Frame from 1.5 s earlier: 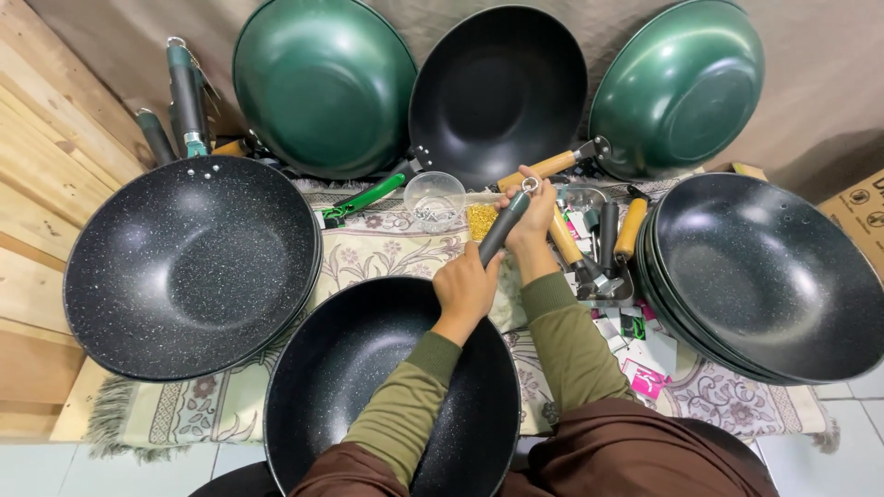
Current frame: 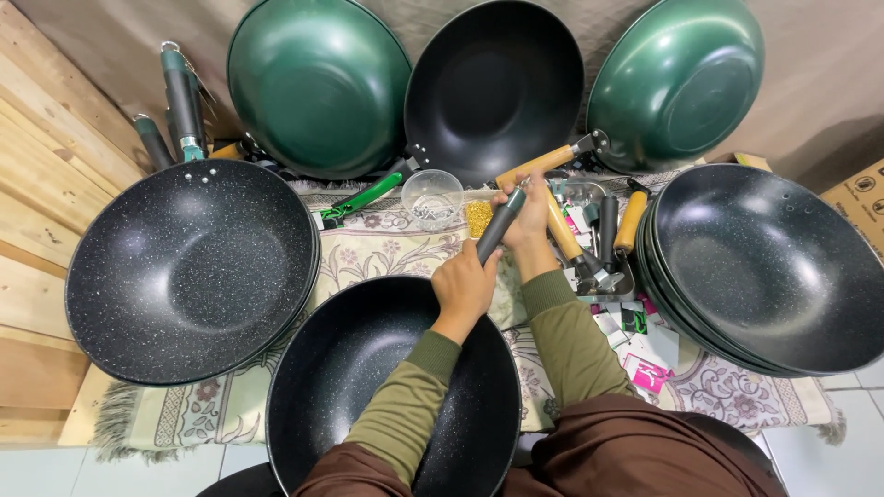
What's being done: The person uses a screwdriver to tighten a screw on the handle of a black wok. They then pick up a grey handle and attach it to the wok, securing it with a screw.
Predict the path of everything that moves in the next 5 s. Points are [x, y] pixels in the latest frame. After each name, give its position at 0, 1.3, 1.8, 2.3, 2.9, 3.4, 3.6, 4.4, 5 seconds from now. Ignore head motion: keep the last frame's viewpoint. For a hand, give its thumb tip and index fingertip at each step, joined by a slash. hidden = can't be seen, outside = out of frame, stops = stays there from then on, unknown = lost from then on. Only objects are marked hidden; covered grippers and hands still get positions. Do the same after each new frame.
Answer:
right hand: [536, 171]/[518, 174] [543, 179]/[514, 163] [521, 178]/[514, 165] [517, 178]/[513, 168] [539, 179]/[516, 164] [532, 177]/[514, 167] [515, 180]/[510, 168] [537, 184]/[514, 167] [534, 180]/[511, 167]

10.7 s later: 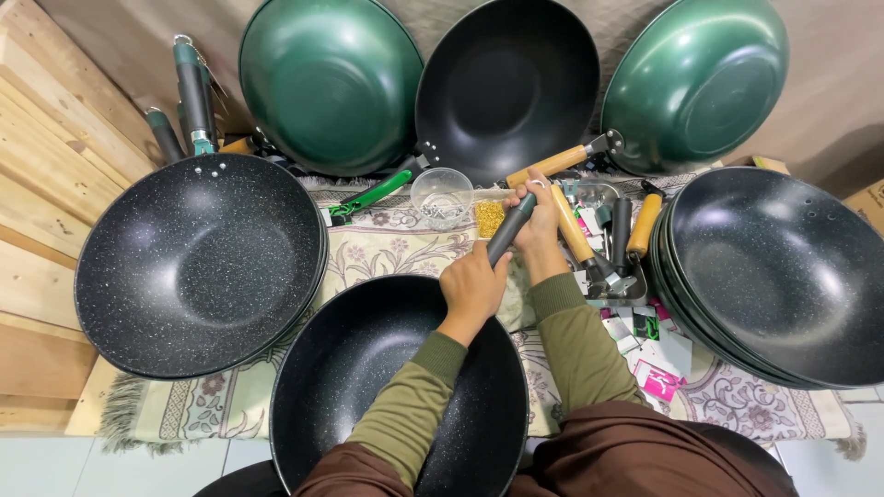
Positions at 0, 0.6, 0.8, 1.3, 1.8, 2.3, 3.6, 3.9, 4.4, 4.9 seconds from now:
right hand: [528, 180]/[530, 172] [529, 181]/[530, 174] [549, 186]/[531, 174] [537, 181]/[527, 165] [542, 182]/[528, 167] [544, 186]/[524, 168] [527, 184]/[527, 165] [541, 183]/[529, 174] [541, 187]/[523, 169] [552, 186]/[527, 168]

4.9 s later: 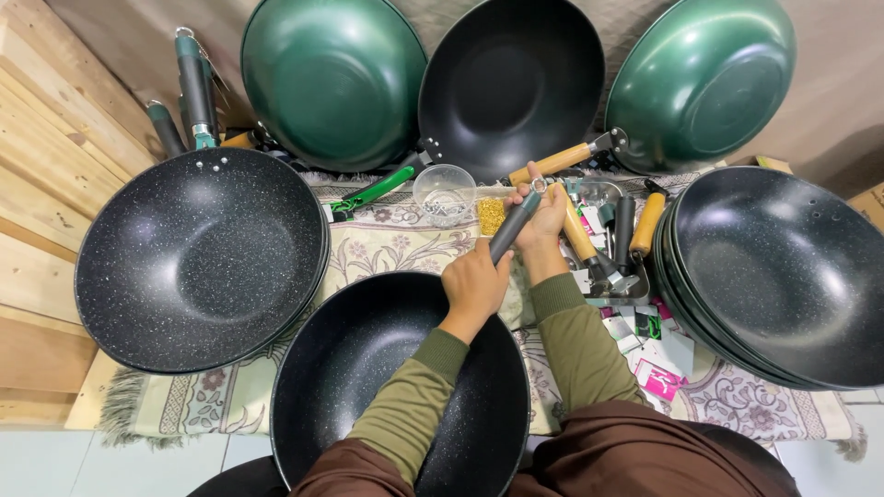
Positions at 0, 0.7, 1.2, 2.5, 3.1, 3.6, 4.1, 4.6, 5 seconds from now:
right hand: [555, 183]/[530, 165] [546, 186]/[526, 166] [546, 179]/[531, 169] [537, 181]/[529, 169] [543, 181]/[528, 169] [547, 185]/[528, 167] [540, 181]/[529, 166] [536, 180]/[528, 168] [544, 185]/[526, 167]

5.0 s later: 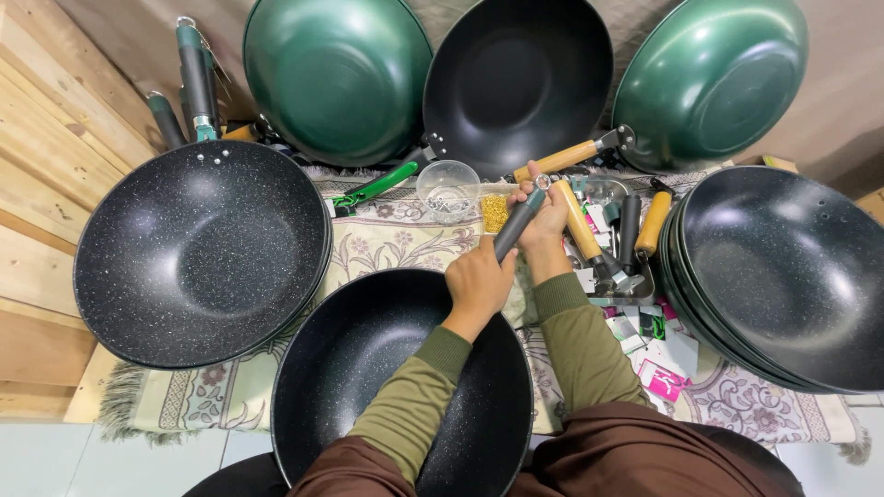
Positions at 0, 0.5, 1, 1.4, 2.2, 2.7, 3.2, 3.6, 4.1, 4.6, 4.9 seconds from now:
right hand: [549, 182]/[530, 163] [561, 180]/[533, 166] [540, 177]/[532, 165] [550, 183]/[531, 164] [538, 176]/[535, 174] [552, 172]/[534, 162] [536, 177]/[534, 171] [536, 176]/[534, 164] [547, 177]/[533, 165] [559, 179]/[543, 179] [534, 178]/[536, 169]

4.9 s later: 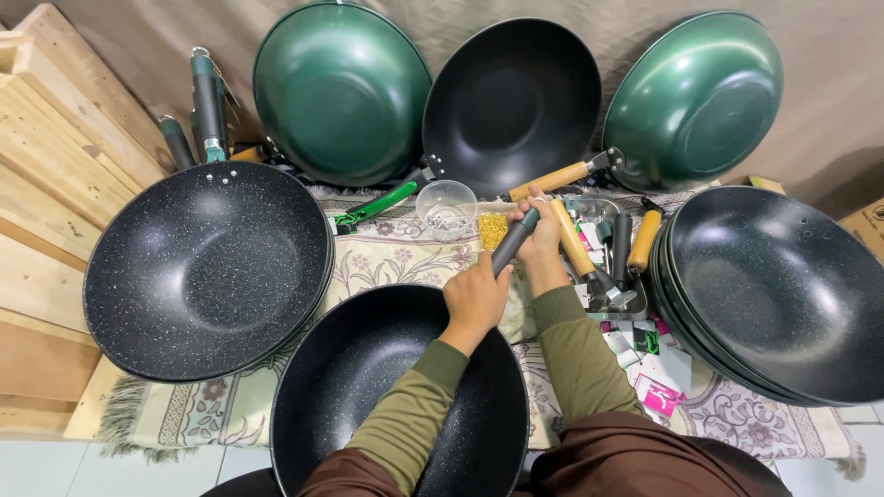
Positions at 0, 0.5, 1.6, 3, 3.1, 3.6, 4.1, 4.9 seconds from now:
right hand: [529, 197]/[530, 189] [531, 198]/[531, 188] [547, 198]/[531, 192] [521, 192]/[529, 205] [523, 192]/[529, 205] [540, 193]/[527, 197] [526, 193]/[526, 204] [546, 193]/[528, 194]

